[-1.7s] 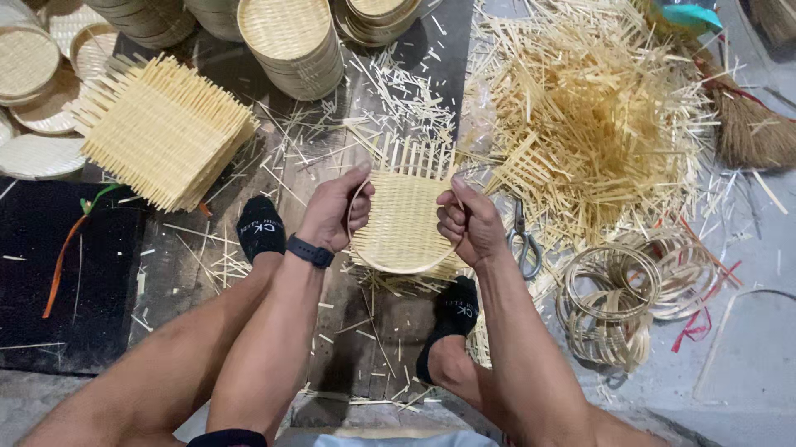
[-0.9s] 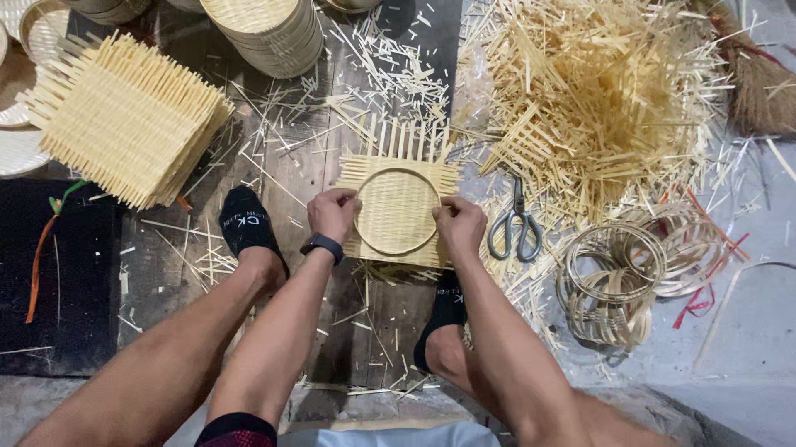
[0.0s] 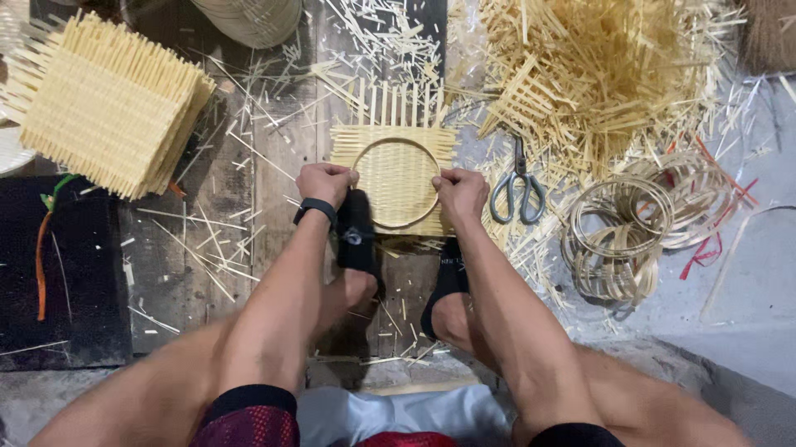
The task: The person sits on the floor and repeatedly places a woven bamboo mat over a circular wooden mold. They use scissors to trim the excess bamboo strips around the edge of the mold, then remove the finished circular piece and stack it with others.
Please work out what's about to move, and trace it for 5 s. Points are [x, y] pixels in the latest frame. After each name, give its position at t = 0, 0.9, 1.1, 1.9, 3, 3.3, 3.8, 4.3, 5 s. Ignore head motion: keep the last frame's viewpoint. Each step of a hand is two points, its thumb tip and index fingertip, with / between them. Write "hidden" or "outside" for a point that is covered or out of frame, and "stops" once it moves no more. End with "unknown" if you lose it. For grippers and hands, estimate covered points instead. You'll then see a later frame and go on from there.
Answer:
thin bamboo ring: [396, 183] [398, 185] [407, 185] [398, 192] [390, 194] [400, 174] [406, 186] [411, 187] [416, 198]
woven bamboo mat: [396, 179] [395, 179] [404, 175] [400, 178] [406, 191] [415, 166] [415, 177] [422, 181] [426, 189]
round wooden mold with block handle: hidden hidden hidden hidden [393, 191] [402, 171] [407, 183] [412, 186] [418, 196]
large metal scissors: [519, 180] [519, 180] [519, 180] [519, 180] [515, 182] [518, 208] [461, 217] [461, 198] [470, 189]
left hand: [354, 176]/[345, 174] [394, 151]/[392, 138] [409, 141]/[412, 136] [405, 137]/[399, 141] [417, 209]/[386, 157] [421, 203]/[415, 148] [426, 207]/[403, 159] [428, 209]/[405, 159] [412, 223]/[432, 174]
right hand: [437, 179]/[444, 173] [399, 214]/[402, 230] [397, 224]/[396, 244] [420, 140]/[417, 157] [507, 212]/[521, 201] [496, 230]/[504, 235] [447, 236]/[453, 248] [474, 214]/[491, 205] [476, 209]/[498, 190]

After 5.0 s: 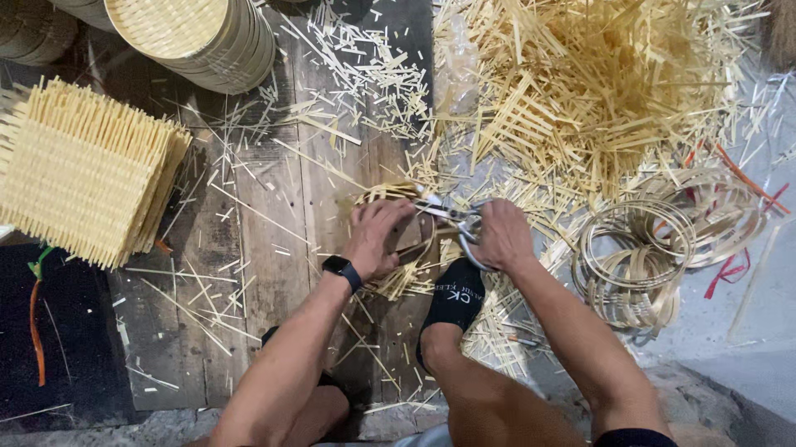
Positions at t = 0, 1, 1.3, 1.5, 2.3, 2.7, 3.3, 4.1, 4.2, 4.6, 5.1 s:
thin bamboo ring: [396, 233] [393, 228] [394, 226] [390, 227] [389, 229] [390, 228] [385, 228] [384, 225] [382, 221] [403, 221] [401, 220]
round wooden mold with block handle: [398, 231] [395, 229] [396, 226] [393, 227] [390, 229] [391, 227] [386, 228] [385, 225] [383, 219] [402, 223] [401, 219]
large metal scissors: [455, 217] [453, 218] [457, 217] [464, 220] [460, 221] [455, 221] [455, 219] [471, 205] [488, 190] [511, 188] [511, 188]
left hand: [394, 259]/[410, 208] [404, 259]/[381, 196] [396, 263]/[393, 197] [395, 262]/[384, 195] [394, 256]/[395, 195] [410, 248]/[400, 200] [402, 253]/[411, 222] [403, 251]/[393, 191] [399, 227]/[378, 183] [400, 175]/[394, 174] [378, 181]/[372, 178]
right hand: [464, 237]/[487, 214] [459, 235]/[484, 217] [464, 234]/[488, 218] [470, 231]/[488, 217] [477, 230]/[482, 219] [465, 231]/[482, 227] [457, 236]/[483, 223] [475, 224]/[490, 209] [484, 216]/[502, 202] [440, 211]/[444, 204] [438, 212]/[449, 206]

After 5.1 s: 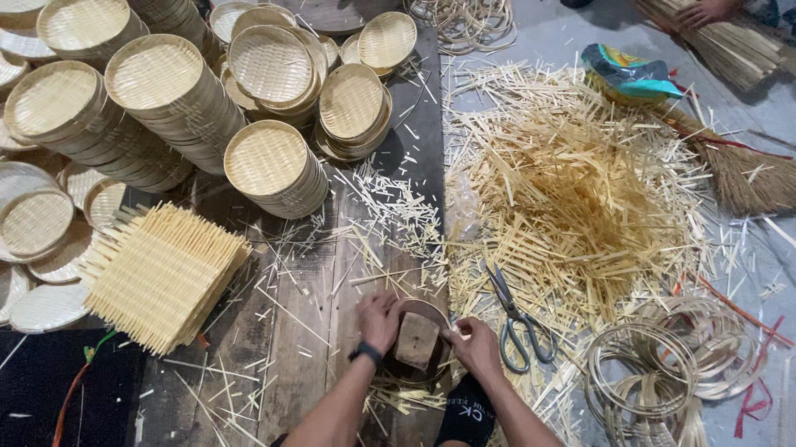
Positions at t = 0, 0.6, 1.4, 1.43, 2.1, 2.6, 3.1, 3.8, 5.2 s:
thin bamboo ring: [415, 338] [413, 337] [412, 328] [411, 327] [394, 331] [374, 325] [279, 166] [264, 162] [264, 162]
woven bamboo mat: hidden hidden [410, 325] [410, 325] [392, 326] [374, 325] [279, 166] [264, 162] [264, 162]
round wooden mold with block handle: [415, 339] [414, 335] [418, 339] [417, 338] [409, 335] [473, 345] [444, 385] [439, 370] [391, 333]
woven bamboo mat: [159, 276] [159, 276] [159, 276] [159, 276] [159, 276] [159, 276] [159, 276] [159, 276] [295, 245]
left hand: [396, 304]/[391, 302] [380, 331]/[376, 330] [403, 338]/[392, 322] [408, 338]/[397, 324] [378, 297]/[380, 302] [410, 348]/[400, 326] [282, 209]/[295, 195] [328, 249]/[317, 246] [313, 326]/[316, 306]
right hand: [448, 333]/[458, 328] [446, 341]/[446, 344] [432, 337]/[440, 329] [425, 340]/[437, 330] [425, 335]/[426, 333] [494, 344]/[478, 335] [463, 381]/[459, 372] [456, 369]/[448, 354] [456, 337]/[433, 339]

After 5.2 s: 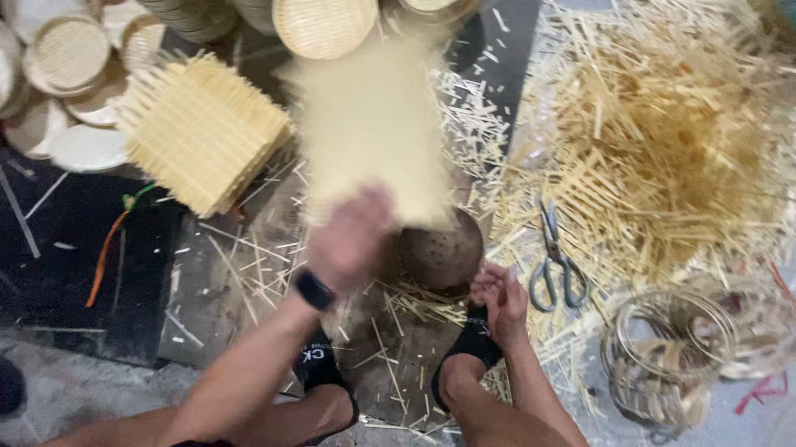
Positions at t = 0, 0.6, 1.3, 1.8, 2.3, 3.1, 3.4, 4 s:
woven bamboo mat: [371, 130] [445, 244] [455, 229] stops
thin bamboo ring: hidden hidden hidden hidden [646, 392] [473, 382] [469, 335] [462, 239]
left hand: [369, 226]/[377, 206] [405, 241]/[397, 232] [380, 207]/[365, 184] unknown
right hand: [511, 270]/[484, 265] [481, 261]/[485, 255] [573, 424]/[578, 422] outside [639, 428]/[653, 428] [468, 276]/[464, 258] unknown

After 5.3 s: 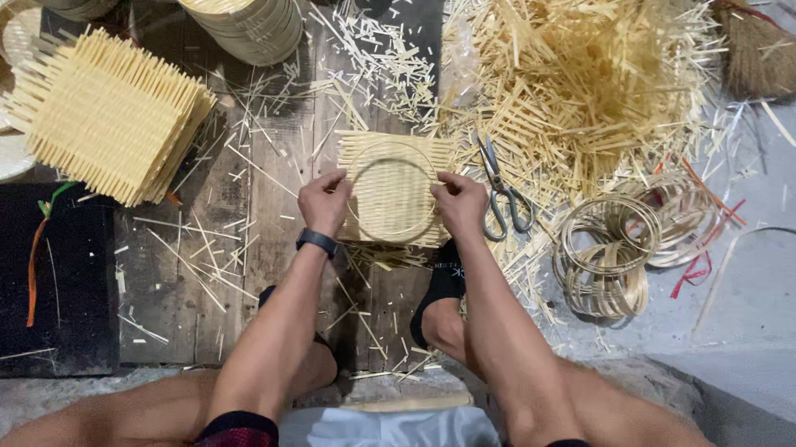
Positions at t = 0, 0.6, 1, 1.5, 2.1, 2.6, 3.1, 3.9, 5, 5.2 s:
round wooden mold with block handle: hidden hidden hidden hidden hidden hidden [403, 189] [410, 206] stops
large metal scissors: [500, 189] [500, 189] [500, 189] [500, 189] [500, 189] [500, 189] [500, 189] [501, 205] [456, 200] [467, 207]
woven bamboo mat: [396, 186] [396, 186] [396, 186] [396, 186] [414, 193] [394, 194] [411, 176] [426, 207] stops
thin bamboo ring: [394, 192] [392, 191] [392, 190] [392, 192] [404, 201] [393, 199] [402, 186] [410, 206] stops
left hand: [348, 178]/[343, 170] [351, 188]/[342, 182] [352, 187]/[344, 179] [352, 189]/[345, 184] [402, 158]/[403, 155] [395, 151]/[391, 152] [400, 170]/[392, 148] [424, 226]/[412, 178] [420, 227]/[411, 177] [413, 232]/[416, 180]
right hand: [436, 187]/[441, 177] [433, 189]/[439, 182] [433, 188]/[439, 180] [434, 189]/[438, 182] [396, 239]/[396, 255] [414, 144]/[413, 163] [566, 167]/[579, 170] [490, 236]/[492, 227] [470, 218]/[494, 207] [483, 216]/[497, 210]

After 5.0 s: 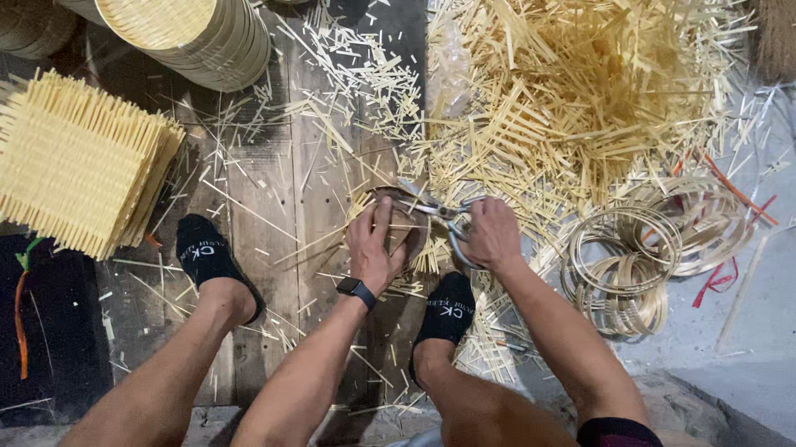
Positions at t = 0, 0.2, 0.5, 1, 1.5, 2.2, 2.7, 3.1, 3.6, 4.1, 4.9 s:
round wooden mold with block handle: [391, 230] [390, 226] [391, 236] [388, 231] [387, 232] [387, 236] [383, 235] [385, 236] [383, 238] [392, 239] [392, 246]
large metal scissors: [439, 215] [452, 220] [440, 217] [442, 218] [456, 225] [442, 224] [450, 225] [451, 228] [460, 225] [504, 207] [504, 207]
left hand: [400, 246]/[383, 196] [393, 251]/[390, 199] [385, 258]/[404, 208] [406, 251]/[372, 204] [403, 264]/[390, 207] [397, 261]/[390, 205] [395, 266]/[383, 209] [398, 267]/[392, 217] [384, 270]/[406, 226] [376, 197]/[362, 187] [356, 237]/[349, 235]
right hand: [457, 231]/[483, 217] [471, 228]/[488, 220] [456, 233]/[479, 217] [459, 233]/[478, 219] [461, 236]/[484, 224] [454, 241]/[474, 221] [456, 245]/[479, 230] [461, 243]/[481, 231] [473, 233]/[487, 233] [462, 241]/[475, 232] [427, 252]/[427, 253]

